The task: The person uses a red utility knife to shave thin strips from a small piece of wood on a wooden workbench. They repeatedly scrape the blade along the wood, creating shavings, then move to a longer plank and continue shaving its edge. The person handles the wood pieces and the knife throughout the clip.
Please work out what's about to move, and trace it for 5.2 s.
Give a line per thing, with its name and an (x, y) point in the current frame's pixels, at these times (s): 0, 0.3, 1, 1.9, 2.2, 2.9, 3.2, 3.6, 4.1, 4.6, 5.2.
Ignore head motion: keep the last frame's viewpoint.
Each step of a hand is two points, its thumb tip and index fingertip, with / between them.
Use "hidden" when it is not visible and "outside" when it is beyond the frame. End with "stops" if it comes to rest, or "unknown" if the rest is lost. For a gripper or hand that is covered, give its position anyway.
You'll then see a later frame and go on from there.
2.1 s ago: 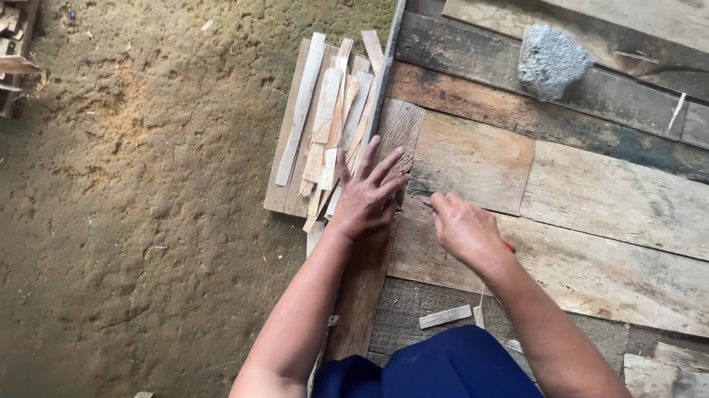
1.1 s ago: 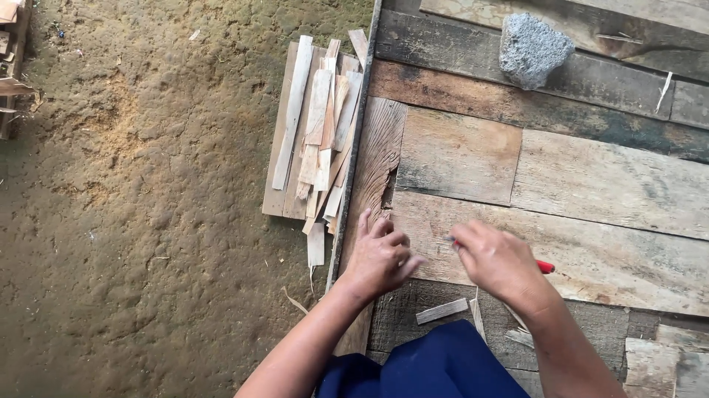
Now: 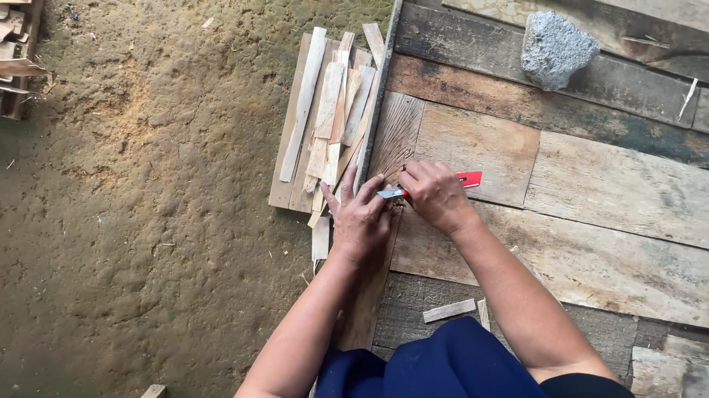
red utility knife: (432, 186) (427, 203) (433, 207) (431, 206) (425, 204) (429, 207) (452, 251) (493, 329) (498, 324) (464, 253) (430, 220)
small pale wood strip: (449, 311) (449, 311) (449, 311) (449, 311) (449, 311) (449, 311) (449, 311) (446, 313) (446, 314) (436, 217) (406, 193)
right hand: (404, 183)/(410, 187) (412, 218)/(411, 211) (402, 202)/(405, 192) (401, 199)/(404, 192) (397, 196)/(402, 192) (402, 196)/(406, 192) (435, 258)/(439, 252) (465, 322)/(464, 315) (471, 319)/(463, 311) (436, 240)/(442, 233) (408, 201)/(413, 197)

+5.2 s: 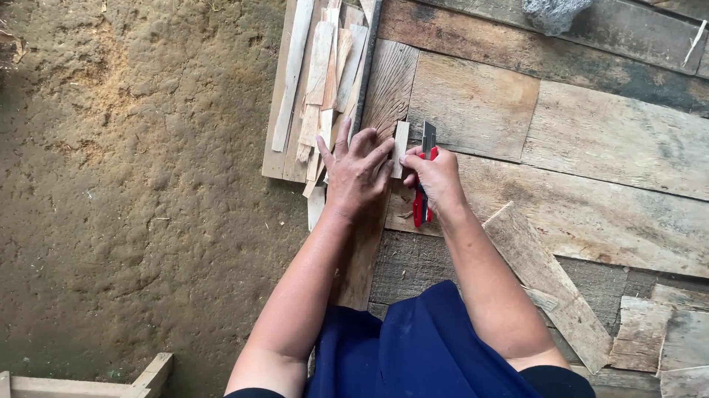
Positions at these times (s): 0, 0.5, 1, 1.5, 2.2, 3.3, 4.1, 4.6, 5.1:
red utility knife: (424, 177) (426, 176) (425, 166) (426, 163) (457, 150) (441, 62) (455, 65) (458, 80) (433, 107)
small pale wood strip: (400, 149) (405, 143) (401, 134) (400, 132) (400, 129) (399, 122) (396, 122) (396, 123) (397, 130)
left hand: (390, 164)/(392, 146) (386, 173)/(390, 145) (383, 170)/(392, 143) (383, 171)/(395, 155) (379, 177)/(397, 152) (384, 177)/(399, 147) stops
right hand: (402, 157)/(407, 154) (407, 151)/(411, 150) (403, 141)/(409, 142) (403, 145)/(405, 146) (425, 132)/(426, 126) (409, 107)/(404, 111) (418, 100)/(416, 101) (420, 109)/(420, 109) (408, 125)/(404, 104)

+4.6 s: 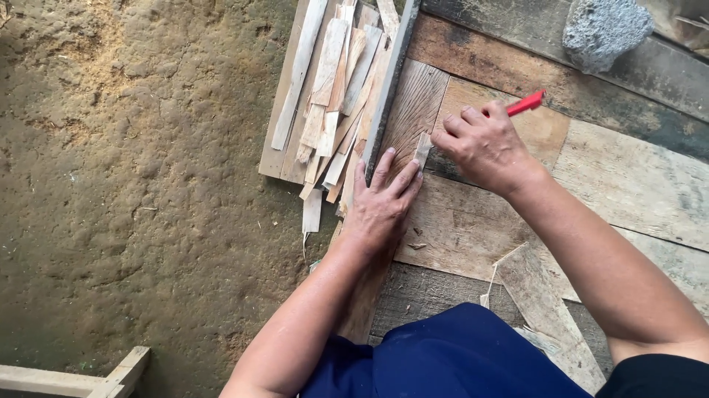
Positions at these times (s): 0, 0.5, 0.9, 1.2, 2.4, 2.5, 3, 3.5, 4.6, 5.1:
red utility knife: (493, 116) (461, 140) (463, 139) (471, 141) (488, 182) (486, 179) (487, 180) (493, 262) (469, 276) (468, 291)
small pale wood strip: (421, 154) (422, 162) (424, 157) (422, 154) (423, 152) (423, 151) (423, 156) (433, 163) (460, 243) (461, 243)
left hand: (401, 207)/(419, 179) (403, 207)/(419, 182) (397, 208)/(418, 182) (397, 206)/(419, 178) (407, 202)/(421, 177) (407, 201)/(422, 177) (412, 197)/(420, 180) (411, 176)/(422, 162) (452, 245)/(452, 248) (454, 245)/(451, 248)
right hand: (448, 141)/(448, 141) (431, 155)/(430, 132) (435, 152)/(435, 133) (434, 153)/(441, 133) (449, 166)/(446, 160) (448, 163)/(443, 160) (449, 163)/(450, 157) (483, 255)/(482, 253) (465, 259)/(468, 257) (464, 260)/(465, 254)

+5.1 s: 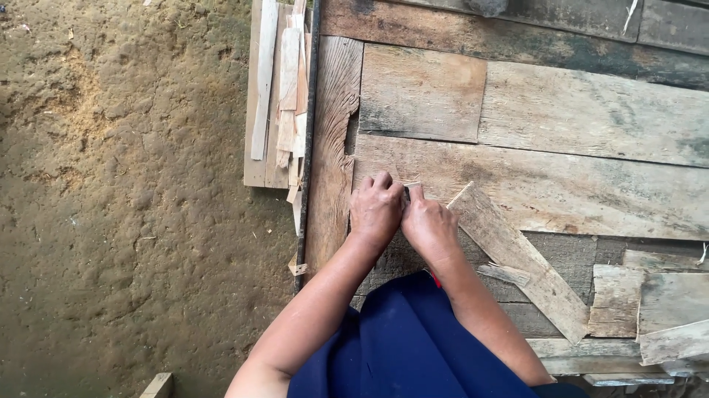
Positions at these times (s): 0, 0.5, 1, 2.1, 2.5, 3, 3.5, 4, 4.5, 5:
red utility knife: (421, 234) (422, 241) (420, 234) (431, 249) (442, 225) (400, 171) (376, 154) (374, 156) (378, 161) (376, 153)
small pale wood strip: (403, 190) (407, 189) (406, 189) (408, 188) (410, 193) (377, 142) (350, 133) (349, 130) stops
left hand: (398, 194)/(396, 197) (399, 195)/(397, 196) (399, 194)/(397, 196) (399, 196)/(396, 193) (410, 199)/(411, 191) (341, 156)/(341, 136) (342, 157)/(342, 136) (344, 155)/(341, 138) (340, 158)/(345, 139) (341, 159)/(348, 137)
right hand: (411, 207)/(414, 202) (412, 216)/(413, 208) (409, 200)/(411, 199) (422, 221)/(420, 217) (416, 204)/(420, 189) (378, 147)/(385, 143) (353, 138)/(360, 134) (357, 138)/(363, 131) (361, 152)/(360, 131) (360, 152)/(361, 129)

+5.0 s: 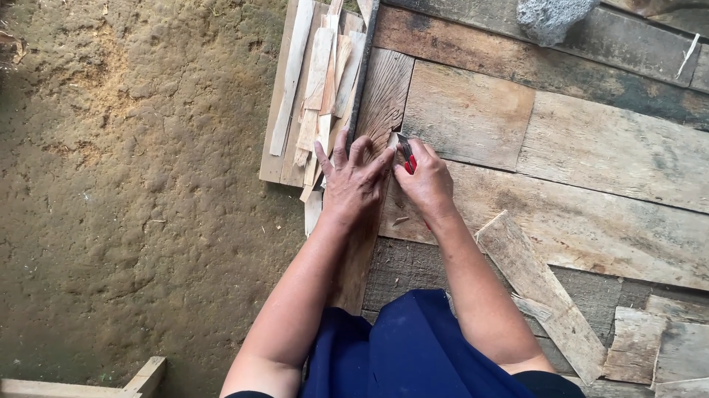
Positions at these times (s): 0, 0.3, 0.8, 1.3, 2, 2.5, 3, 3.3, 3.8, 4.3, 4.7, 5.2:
red utility knife: (414, 172) (417, 180) (411, 168) (401, 186) (410, 183) (407, 187) (399, 185) (408, 186) (471, 227) (452, 220) (450, 216) (408, 213)
left hand: (379, 175)/(390, 154) (380, 173)/(391, 152) (385, 171)/(389, 150) (382, 170)/(386, 147) (379, 170)/(385, 138) (381, 165)/(385, 138) (375, 161)/(381, 142) (380, 172)/(383, 141) (382, 173)/(385, 140) (405, 225)/(408, 204) (396, 225)/(399, 226) (370, 236)/(371, 234)
right hand: (398, 169)/(402, 146) (399, 166)/(407, 144) (397, 167)/(404, 145) (395, 157)/(401, 160) (401, 155)/(405, 156) (397, 157)/(404, 158) (390, 154)/(398, 156) (397, 156)/(402, 159) (453, 229)/(457, 222) (446, 224)/(447, 206) (444, 223)/(450, 218) (398, 215)/(399, 209)

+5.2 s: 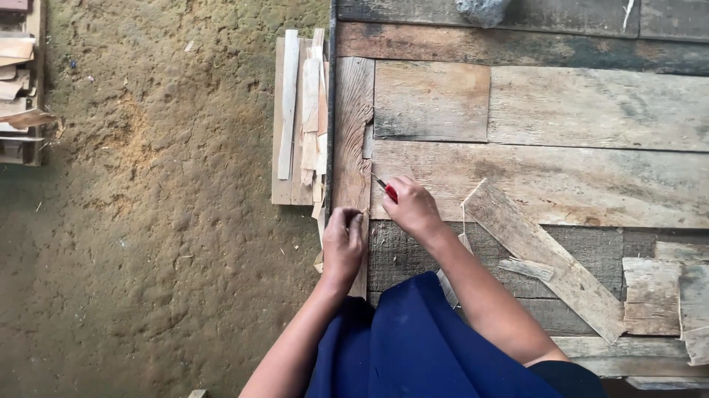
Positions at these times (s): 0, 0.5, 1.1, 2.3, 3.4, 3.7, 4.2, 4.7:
red utility knife: (392, 193) (474, 271) (538, 283) (534, 283) (613, 334) (612, 283) outside (599, 285)
small rectangular wood piece: (446, 289) (446, 289) (446, 289) (452, 299) (556, 311) (564, 272) outside hidden
jagged gray wood scrap: (526, 269) (526, 269) (520, 272) (525, 295) hidden hidden hidden hidden
left hand: (357, 214)/(357, 213) (416, 268)/(420, 247) (398, 260)/(398, 243) (440, 301)/(437, 294) (552, 311)/(539, 300) (578, 259)/(557, 254) (587, 201)/(577, 189) (496, 210)/(480, 203)
right hand: (383, 197)/(385, 192) (455, 271)/(461, 272) (524, 285)/(531, 280) (531, 310)/(534, 303) (577, 327)/(590, 313) (575, 280)/(584, 260) outside (569, 287)/(577, 264)

